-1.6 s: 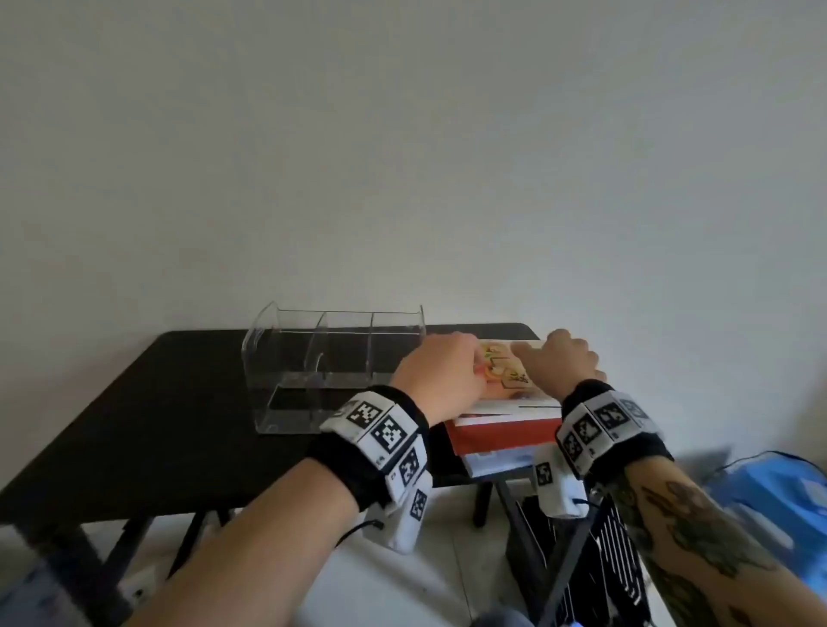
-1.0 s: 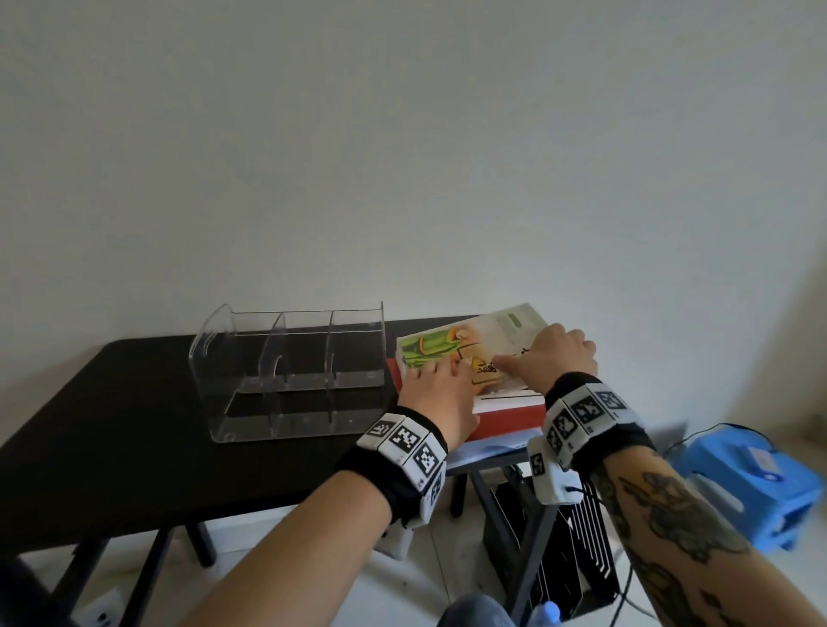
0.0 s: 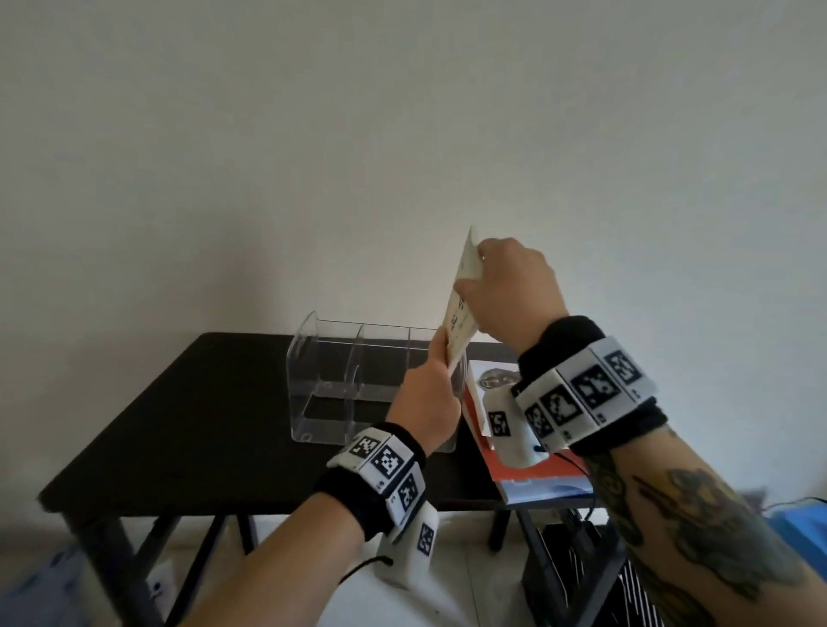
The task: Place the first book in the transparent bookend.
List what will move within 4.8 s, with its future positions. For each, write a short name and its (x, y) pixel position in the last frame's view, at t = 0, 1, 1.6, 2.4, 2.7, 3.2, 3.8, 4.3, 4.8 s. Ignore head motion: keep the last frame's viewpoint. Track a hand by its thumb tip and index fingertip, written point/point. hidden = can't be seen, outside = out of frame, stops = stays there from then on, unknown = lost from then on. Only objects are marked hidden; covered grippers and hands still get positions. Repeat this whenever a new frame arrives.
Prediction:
cream book with green and yellow illustration: (461, 300) (462, 343) (461, 342) (461, 364) (453, 390) (461, 380) (470, 367) (467, 362) (471, 348)
black and white book with wolf cover: (495, 381) (529, 398) (559, 387) (504, 246) (461, 297) (456, 319) (454, 342) stops
left hand: (445, 383)/(439, 319) (470, 427)/(460, 363) (464, 423)/(450, 357) (463, 422)/(467, 375) (456, 420)/(433, 386) (460, 423)/(432, 408) (462, 420)/(441, 349) (472, 425)/(442, 350) (468, 427)/(443, 352)
right hand: (470, 280)/(479, 284) (532, 387)/(581, 396) (586, 379)/(636, 373) (546, 207)/(583, 196) (489, 260)/(506, 239) (477, 266)/(484, 251) (469, 299)/(471, 306) (461, 289)/(464, 316) (556, 371)/(583, 387)

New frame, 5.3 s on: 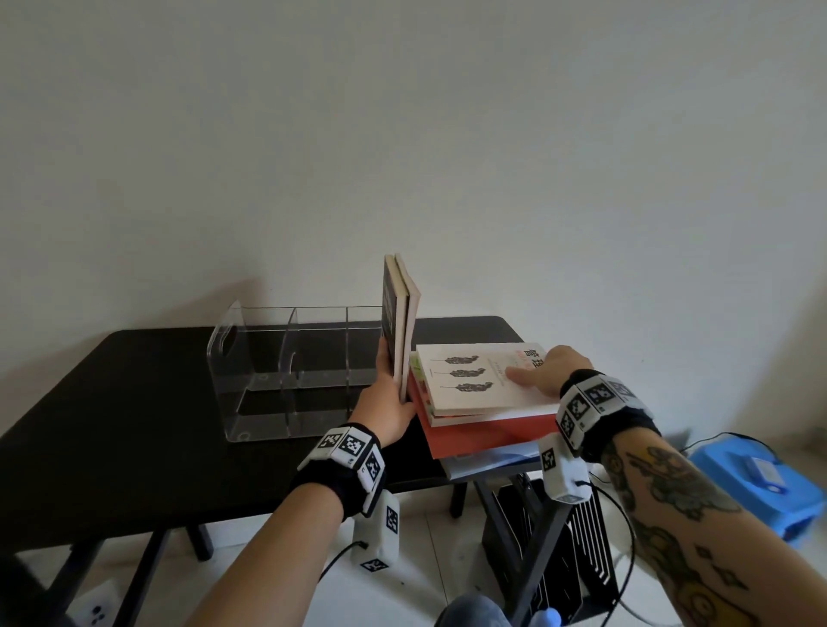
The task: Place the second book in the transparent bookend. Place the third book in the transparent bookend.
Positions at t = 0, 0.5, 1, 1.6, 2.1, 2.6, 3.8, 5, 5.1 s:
cream book with green and yellow illustration: (408, 326) (414, 327) (417, 328) (414, 374) hidden hidden (418, 324) stops
black and white book with wolf cover: (394, 323) (397, 323) (400, 325) (403, 381) hidden hidden (408, 324) stops
white book with three feathers: (485, 376) (504, 353) (453, 154) (359, 283) (359, 319) (365, 337) (386, 323) (383, 330) (380, 329)
white book with orange and green illustration: hidden (436, 401) (436, 401) (436, 401) (436, 401) (436, 401) (436, 401) (511, 182) (482, 138)
left hand: (418, 399)/(379, 333) (419, 400)/(387, 341) (416, 408)/(399, 348) (409, 418)/(390, 393) (413, 404)/(384, 384) (403, 403)/(377, 351) (435, 409)/(390, 341) (414, 421)/(393, 368) (419, 420)/(395, 366)
right hand: (506, 370)/(540, 373) (525, 333)/(560, 331) (531, 130)/(561, 126) (406, 235)/(415, 220) (396, 251)/(401, 239) (389, 272)/(396, 264) (495, 344)/(521, 358) (564, 183)/(587, 173) (557, 149)/(583, 139)

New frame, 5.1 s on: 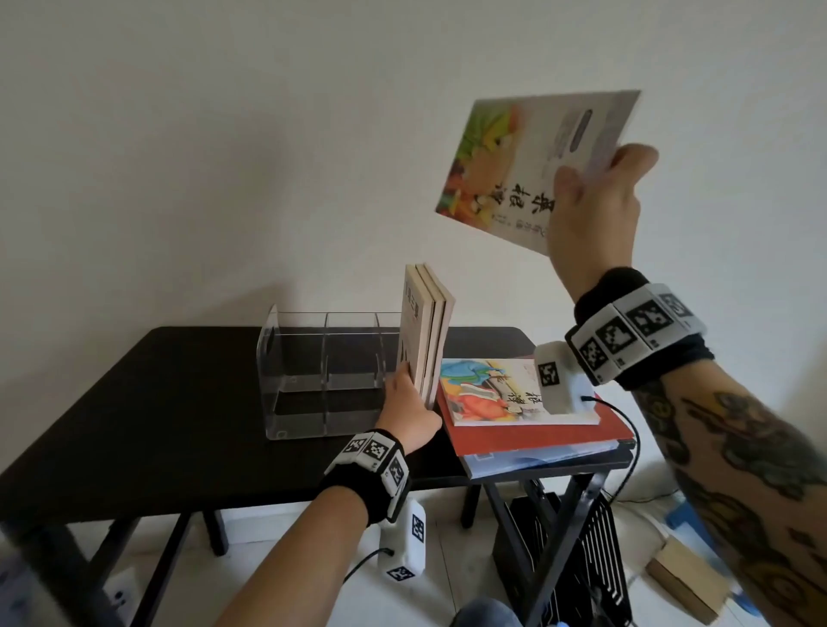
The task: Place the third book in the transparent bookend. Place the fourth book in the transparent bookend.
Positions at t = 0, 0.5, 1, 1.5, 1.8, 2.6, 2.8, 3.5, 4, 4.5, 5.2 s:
cream book with green and yellow illustration: (443, 334) (440, 363) (440, 351) (441, 340) (441, 333) (442, 334) (441, 334) (442, 334) (438, 363) stops
black and white book with wolf cover: (433, 334) (431, 366) (431, 353) (432, 340) (432, 333) (433, 333) (432, 334) (433, 334) (430, 367) stops
white book with three feathers: (416, 330) (419, 370) (421, 355) (422, 341) (422, 333) (424, 333) (422, 333) (423, 334) (421, 370) (421, 365) (422, 359)
white book with orange and green illustration: (532, 168) (415, 258) (403, 333) (405, 332) (411, 329) (414, 328) (413, 330) (408, 330) hidden hidden hidden
white book with blue and red illustration: (504, 390) (504, 390) (504, 390) (504, 390) (504, 390) (510, 391) (518, 383) (488, 170) (407, 269) (393, 331) (401, 329)
left hand: (441, 421)/(418, 369) (436, 412)/(383, 356) (436, 402)/(418, 372) (419, 411)/(408, 367) (417, 410)/(407, 356) (427, 405)/(412, 356) (425, 408)/(403, 370) (425, 413)/(413, 367) (428, 421)/(405, 380) (441, 408)/(410, 369) (424, 418)/(407, 363)
right hand: (583, 172)/(608, 164) (454, 212)/(458, 194) (423, 276)/(418, 272) (421, 275)/(430, 293) (468, 259)/(474, 277) (527, 407)/(562, 395) (531, 393)/(568, 381) (544, 166)/(565, 154) (445, 237)/(440, 208) (409, 287)/(415, 275) (419, 278)/(439, 269)

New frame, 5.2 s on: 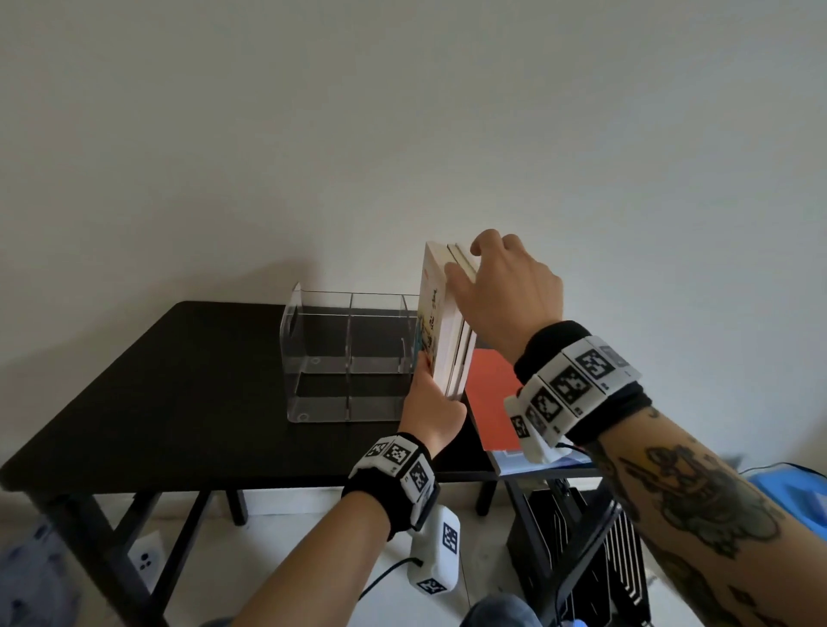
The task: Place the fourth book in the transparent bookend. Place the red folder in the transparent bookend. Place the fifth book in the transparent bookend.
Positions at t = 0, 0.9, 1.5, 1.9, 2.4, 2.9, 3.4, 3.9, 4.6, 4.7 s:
cream book with green and yellow illustration: (468, 349) (475, 322) (475, 323) (478, 323) (477, 326) stops
black and white book with wolf cover: (460, 349) (466, 321) (465, 322) (468, 322) (467, 326) stops
white book with three feathers: (452, 346) (456, 320) (456, 321) (458, 322) hidden hidden hidden (459, 327) stops
red folder: (498, 401) (550, 398) (584, 333) (610, 84) (438, 242) (428, 296) (439, 295) stops
left hand: (452, 408)/(435, 350) (470, 404)/(429, 339) (467, 410)/(430, 342) (459, 410)/(433, 340) (462, 414)/(441, 374) (467, 408)/(431, 345) stops
right hand: (458, 259)/(479, 250) (583, 396)/(617, 413) (648, 309)/(677, 308) (721, 48)/(774, 14) (485, 174)/(477, 144) (453, 245)/(452, 237) (453, 202)/(477, 232) (551, 360)/(575, 369) (573, 392)/(622, 400) (575, 390)/(621, 401)

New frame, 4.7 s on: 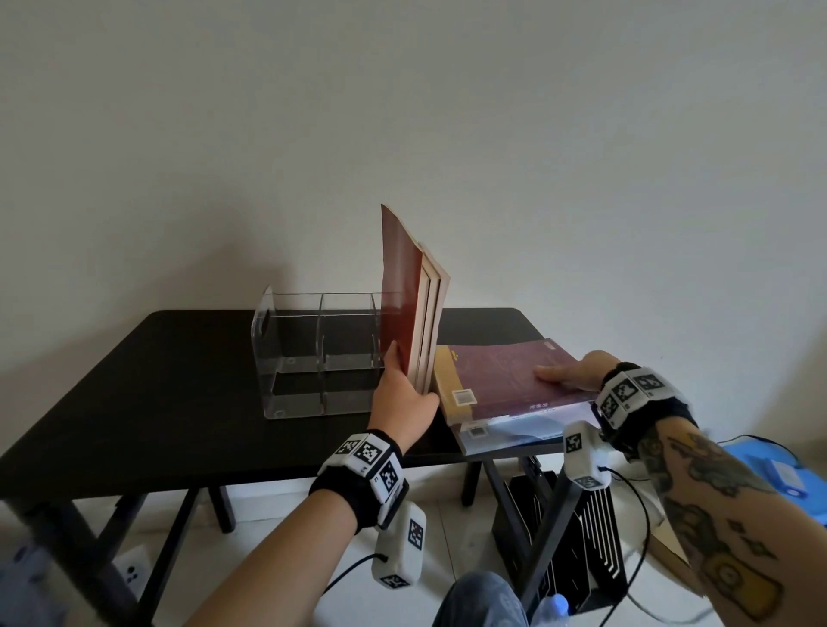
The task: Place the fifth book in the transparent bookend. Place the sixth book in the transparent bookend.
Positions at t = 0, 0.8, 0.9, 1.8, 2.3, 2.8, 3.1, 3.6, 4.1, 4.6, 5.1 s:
red folder: (402, 291) (395, 290) (394, 288) (410, 353) (404, 358) (401, 377) (410, 248) (401, 231) (414, 290) (409, 291) (402, 299)
thick maroon book with tan band: (509, 379) (493, 58) (454, 54) (336, 246) (340, 275) (350, 326) (341, 331) (366, 352) (387, 304) stops
blue and white book: hidden (470, 384) (470, 384) (470, 384) (470, 384) (470, 384) (470, 384) (470, 384) (470, 384) (498, 376) (503, 359)
left hand: (436, 395)/(395, 339) (430, 387)/(393, 332) (429, 388)/(392, 332) (431, 400)/(387, 349) (430, 399)/(408, 365) (427, 400)/(419, 395) (445, 408)/(421, 396) (448, 414)/(395, 374) (437, 401)/(374, 352) (416, 397)/(379, 329) (408, 395)/(381, 318)
right hand: (532, 373)/(576, 381) (582, 12)/(650, 22) (542, 12)/(609, 19) (401, 215)/(406, 179) (388, 221)/(393, 197) (379, 259)/(382, 241) (384, 279)/(390, 250) (379, 286)/(384, 267) (512, 323)/(541, 319) (511, 391)/(558, 380) (527, 353)/(563, 358)

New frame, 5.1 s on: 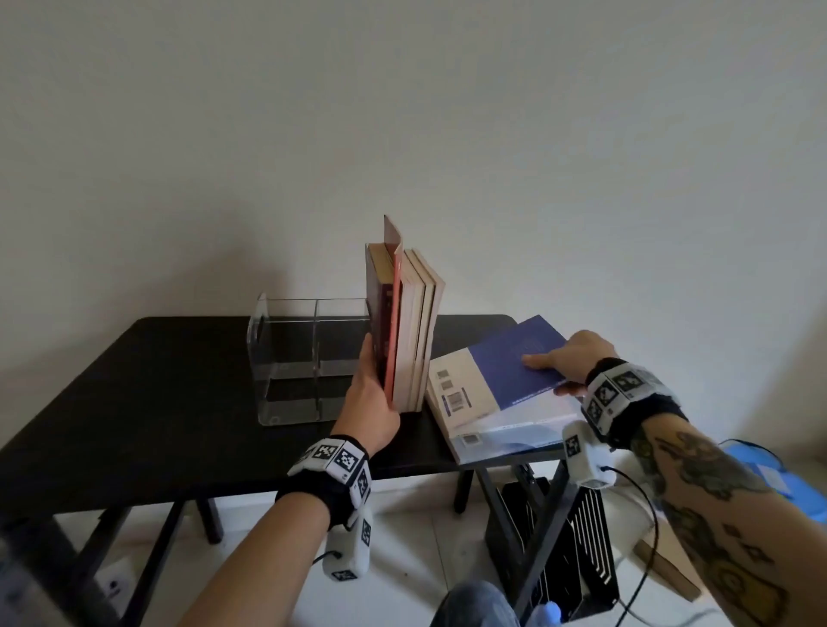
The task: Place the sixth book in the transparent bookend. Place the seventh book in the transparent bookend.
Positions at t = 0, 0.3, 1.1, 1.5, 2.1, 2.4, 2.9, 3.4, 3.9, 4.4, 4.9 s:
thick maroon book with tan band: (380, 310) (377, 310) (364, 317) (355, 367) (355, 367) (355, 367) (355, 367) (377, 322) (382, 321) (379, 320) (367, 325)
blue and white book: (498, 371) (515, 324) (346, 119) (298, 247) (334, 346) (337, 309) (351, 300) (361, 314) (364, 315) (362, 314) (354, 314)
white book with cartoon and barcode: hidden (459, 395) (459, 395) (459, 395) (459, 395) (459, 395) (459, 395) (459, 395) (484, 392) (490, 366) (495, 152)
left hand: (400, 403)/(373, 326) (414, 394)/(372, 328) (407, 402)/(384, 347) (380, 401)/(342, 364) (380, 384)/(358, 338) (370, 396)/(363, 365) (362, 401)/(359, 382) (390, 398)/(356, 338) (383, 402)/(360, 346) (387, 401)/(345, 344) (396, 376)/(370, 333)
right hand: (519, 361)/(555, 366) (554, 291)/(573, 301) (467, 98)/(498, 101) (385, 203)/(397, 194) (371, 278)/(364, 285) (352, 312)/(366, 298) (347, 321)/(359, 302) (474, 311)/(476, 330) (489, 407)/(542, 395) (524, 359)/(547, 358) (568, 177)/(598, 171)

